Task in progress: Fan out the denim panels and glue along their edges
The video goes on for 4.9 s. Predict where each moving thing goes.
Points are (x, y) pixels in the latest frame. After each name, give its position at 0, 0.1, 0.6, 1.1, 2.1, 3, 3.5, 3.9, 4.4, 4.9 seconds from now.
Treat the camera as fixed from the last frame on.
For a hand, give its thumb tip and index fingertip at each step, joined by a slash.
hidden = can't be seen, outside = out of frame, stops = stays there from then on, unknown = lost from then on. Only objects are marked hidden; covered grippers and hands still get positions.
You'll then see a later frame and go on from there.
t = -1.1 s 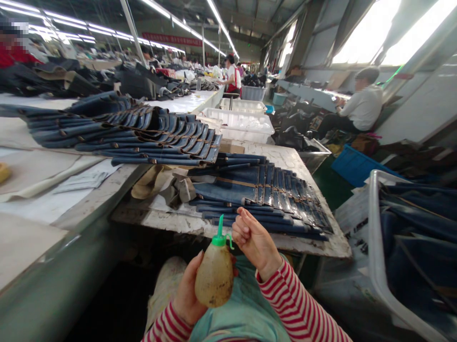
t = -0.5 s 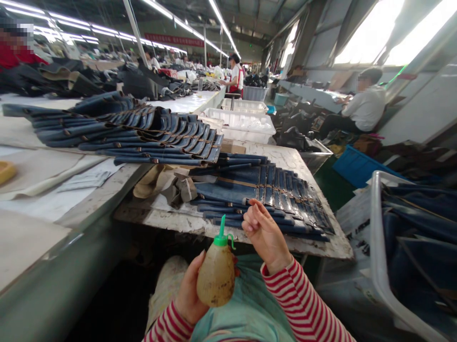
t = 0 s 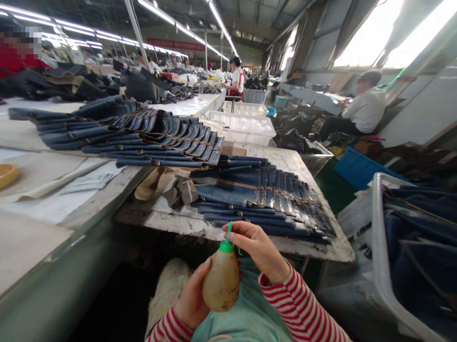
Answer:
glue squeeze bottle with green nozzle: (222, 276) (224, 277) (225, 270) (236, 279) (235, 300) (221, 283) (226, 282) (231, 283) (233, 284) (229, 280)
left hand: (213, 257)/(231, 258) (214, 258)/(230, 253) (227, 262)/(225, 247) (236, 273)/(233, 253) (224, 279)/(243, 274) (213, 254)/(232, 258) (220, 255)/(235, 260) (226, 259)/(240, 259) (225, 258)/(237, 254) (224, 252)/(240, 258)
right hand: (227, 237)/(223, 232) (229, 236)/(225, 234) (230, 238)/(222, 227) (230, 237)/(223, 245) (232, 254)/(221, 251) (229, 238)/(219, 228) (226, 228)/(223, 236) (229, 226)/(227, 239) (233, 231)/(223, 232) (234, 235)/(225, 225)

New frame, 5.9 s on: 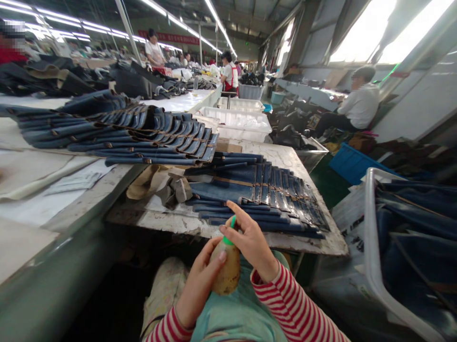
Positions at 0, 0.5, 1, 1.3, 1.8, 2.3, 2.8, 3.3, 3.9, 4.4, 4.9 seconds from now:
glue squeeze bottle with green nozzle: (226, 264) (224, 262) (225, 277) (222, 275) (226, 273) (224, 270) (225, 273) (219, 275) stops
left hand: (228, 251)/(226, 240) (223, 249)/(224, 238) (219, 252)/(230, 246) (218, 250)/(232, 254) (221, 249)/(232, 244) (219, 248)/(229, 244) (222, 252)/(230, 245) (215, 248)/(230, 252) (213, 247)/(228, 249) (213, 244)/(229, 248) (213, 247)/(228, 251)
right hand: (222, 228)/(225, 206) (226, 221)/(221, 230) (228, 231)/(222, 234) (226, 233)/(223, 233) (233, 216)/(226, 232) (231, 217)/(231, 228) (230, 225)/(233, 237) (231, 222)/(227, 228) (248, 210)/(247, 235) (247, 210)/(243, 225) (231, 221)/(227, 220)

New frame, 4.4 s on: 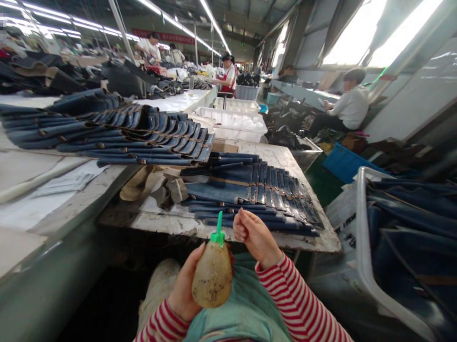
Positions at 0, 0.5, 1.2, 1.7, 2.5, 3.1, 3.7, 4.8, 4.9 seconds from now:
glue squeeze bottle with green nozzle: (213, 271) (214, 273) (217, 273) (214, 274) (212, 274) (215, 274) (220, 269) (223, 259) (223, 258)
left hand: (208, 244)/(225, 247) (209, 247)/(224, 251) (215, 251)/(224, 245) (210, 248)/(226, 253) (208, 248)/(225, 251) (209, 249)/(226, 251) (214, 250)/(225, 242) (227, 259)/(223, 238) (229, 260)/(223, 238)
right hand: (243, 210)/(238, 224) (226, 221)/(223, 220) (232, 223)/(228, 227) (229, 222)/(226, 226) (232, 221)/(230, 219) (240, 213)/(237, 223) (230, 223)/(228, 224) stops

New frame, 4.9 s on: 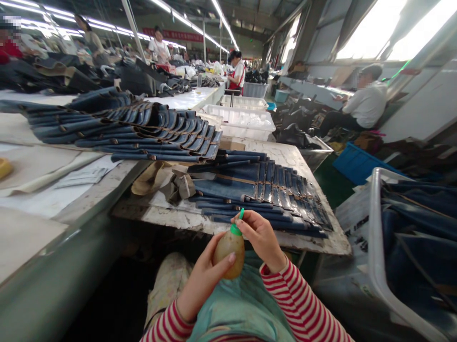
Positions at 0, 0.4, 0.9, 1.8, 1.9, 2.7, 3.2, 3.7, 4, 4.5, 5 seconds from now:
glue squeeze bottle with green nozzle: (230, 253) (239, 256) (233, 260) (236, 270) (237, 271) (234, 266) (238, 261) (232, 258) (236, 260) (234, 264) (232, 261)
left hand: (236, 255)/(230, 234) (245, 266)/(238, 239) (233, 252)/(235, 238) (240, 261)/(239, 248) (241, 262)/(240, 248) (236, 255)/(236, 242) (244, 257)/(238, 241) (235, 248)/(234, 237) (240, 254)/(236, 241) (238, 256)/(235, 244) (239, 256)/(232, 241)
right hand: (237, 221)/(235, 221) (241, 218)/(237, 227) (249, 212)/(231, 221) (237, 224)/(231, 233) (238, 225)/(231, 233) (237, 229)/(234, 226) (239, 217)/(236, 227) (236, 222)/(227, 214) (242, 211)/(229, 221) (232, 225)/(224, 223) (232, 226)/(229, 220)

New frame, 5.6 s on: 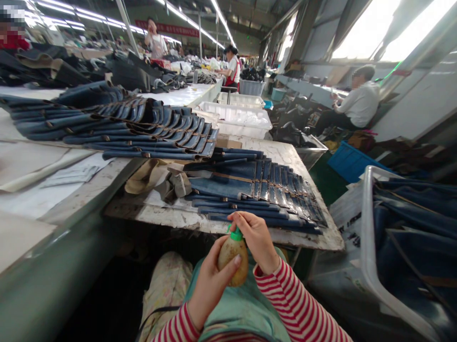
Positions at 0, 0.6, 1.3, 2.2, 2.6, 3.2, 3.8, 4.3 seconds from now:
glue squeeze bottle with green nozzle: (233, 258) (229, 258) (231, 263) (230, 264) (229, 259) (228, 259) (220, 252) (219, 253)
left hand: (239, 255)/(233, 239) (232, 253)/(229, 238) (230, 255)/(233, 240) (228, 256)/(235, 243) (234, 254)/(231, 240) (233, 254)/(229, 240) (218, 246)/(224, 237) (220, 247)/(220, 236)
right hand: (235, 213)/(228, 222) (232, 223)/(226, 213) (247, 207)/(227, 215) (237, 216)/(227, 214) (235, 217)/(232, 218) (238, 217)/(238, 225) (238, 224)/(236, 229) (236, 225)/(242, 238)

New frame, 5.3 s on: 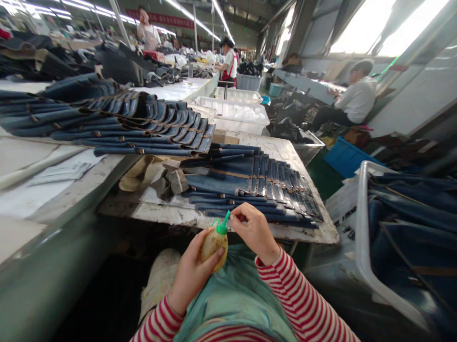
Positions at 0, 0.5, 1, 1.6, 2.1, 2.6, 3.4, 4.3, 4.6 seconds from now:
glue squeeze bottle with green nozzle: (214, 247) (216, 251) (213, 246) (211, 239) (211, 242) (209, 237) (204, 232) stops
left hand: (222, 249)/(215, 231) (220, 247)/(218, 234) (219, 243)/(213, 228) (217, 244)/(210, 222) (216, 238)/(214, 224) (207, 235)/(206, 218) (212, 237)/(202, 219) (215, 239)/(205, 219) (213, 235)/(204, 218)
right hand: (234, 218)/(231, 221) (235, 214)/(229, 216) (231, 216)/(233, 221) (226, 224)/(221, 223) (226, 221)/(222, 223) (220, 227)/(218, 226) (220, 227)/(215, 229) (225, 231)/(221, 234) (222, 227)/(217, 229)

